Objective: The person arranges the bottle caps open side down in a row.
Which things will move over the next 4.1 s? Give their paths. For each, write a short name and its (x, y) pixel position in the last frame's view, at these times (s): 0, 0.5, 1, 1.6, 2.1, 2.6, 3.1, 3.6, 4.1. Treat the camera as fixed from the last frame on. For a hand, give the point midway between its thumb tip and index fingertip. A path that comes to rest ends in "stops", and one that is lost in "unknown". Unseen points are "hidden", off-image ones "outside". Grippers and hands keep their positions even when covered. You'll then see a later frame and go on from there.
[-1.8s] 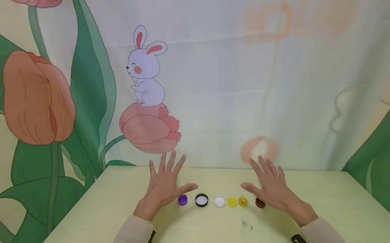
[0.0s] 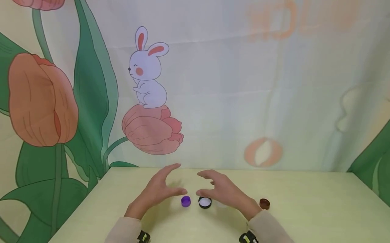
purple bottle cap: (186, 201) (186, 201) (186, 201) (186, 201) (186, 202) (186, 200) (187, 193) (185, 190) (185, 188)
left hand: (185, 172) (183, 175) (184, 181) (184, 191) (185, 194) (185, 192) (186, 187) stops
right hand: (197, 178) (189, 179) (187, 187) (188, 192) (187, 195) (187, 194) (187, 188) (185, 185) (188, 182)

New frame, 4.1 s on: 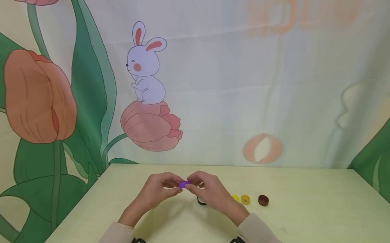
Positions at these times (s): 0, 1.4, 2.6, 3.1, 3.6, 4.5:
purple bottle cap: (184, 184) (186, 186) (184, 198) (183, 208) (182, 212) (182, 216)
left hand: (185, 181) (187, 182) (184, 194) (183, 204) (181, 207) (181, 210)
right hand: (187, 179) (190, 181) (186, 195) (186, 204) (186, 208) (186, 211)

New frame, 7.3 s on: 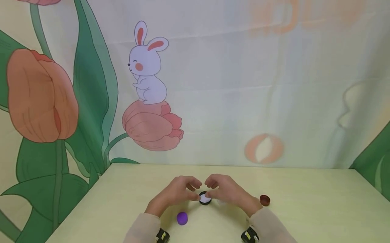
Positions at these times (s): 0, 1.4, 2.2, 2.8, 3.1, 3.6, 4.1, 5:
black bottle cap with white liner: (205, 198) (204, 192) (200, 184) (200, 180) (201, 181) (202, 180) (202, 181) (202, 183)
left hand: (201, 187) (199, 186) (198, 179) stops
right hand: (205, 185) (203, 186) (201, 177) (204, 177) (205, 177) (206, 177) (206, 177) (203, 179)

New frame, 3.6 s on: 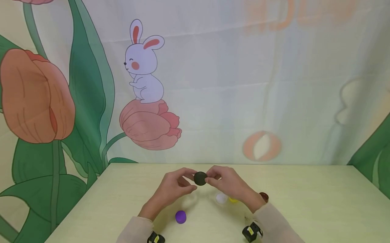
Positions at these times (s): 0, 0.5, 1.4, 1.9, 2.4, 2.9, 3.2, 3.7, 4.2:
black bottle cap with white liner: (200, 178) (200, 180) (200, 181) (197, 189) (198, 203) (199, 211) (199, 213) (199, 215) (199, 216)
left hand: (197, 176) (199, 176) (198, 179) (196, 185) (197, 199) (197, 206) (196, 208) stops
right hand: (204, 175) (205, 176) (202, 178) (199, 186) (200, 199) (201, 206) (201, 208) stops

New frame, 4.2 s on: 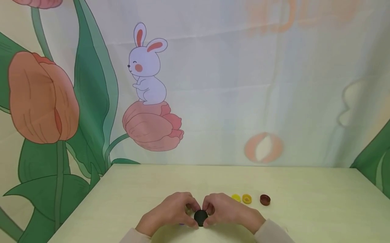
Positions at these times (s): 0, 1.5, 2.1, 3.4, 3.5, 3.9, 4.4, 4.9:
white bottle cap: (223, 199) (223, 199) (223, 199) (222, 197) (221, 196) (218, 190) (216, 185) (216, 183)
left hand: (199, 212) (214, 189) (220, 188) (218, 192) (217, 191) (214, 186) (214, 181) (213, 180)
right hand: (204, 211) (220, 189) (224, 187) (221, 192) (220, 190) (217, 184) (217, 179) (218, 179)

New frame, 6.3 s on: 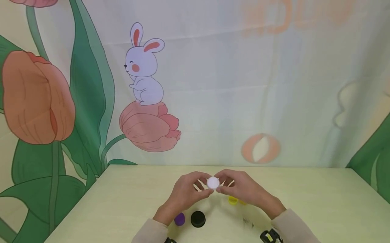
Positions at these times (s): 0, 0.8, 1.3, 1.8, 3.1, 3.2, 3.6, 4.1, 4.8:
white bottle cap: (213, 183) (214, 194) (217, 207) (217, 213) (217, 218) stops
left hand: (210, 180) (211, 191) (214, 203) (213, 209) (213, 212) (213, 210) (216, 198) (220, 186) (228, 188)
right hand: (213, 180) (214, 190) (217, 202) (218, 208) (218, 212) (217, 211) (220, 200) (228, 187) (231, 188)

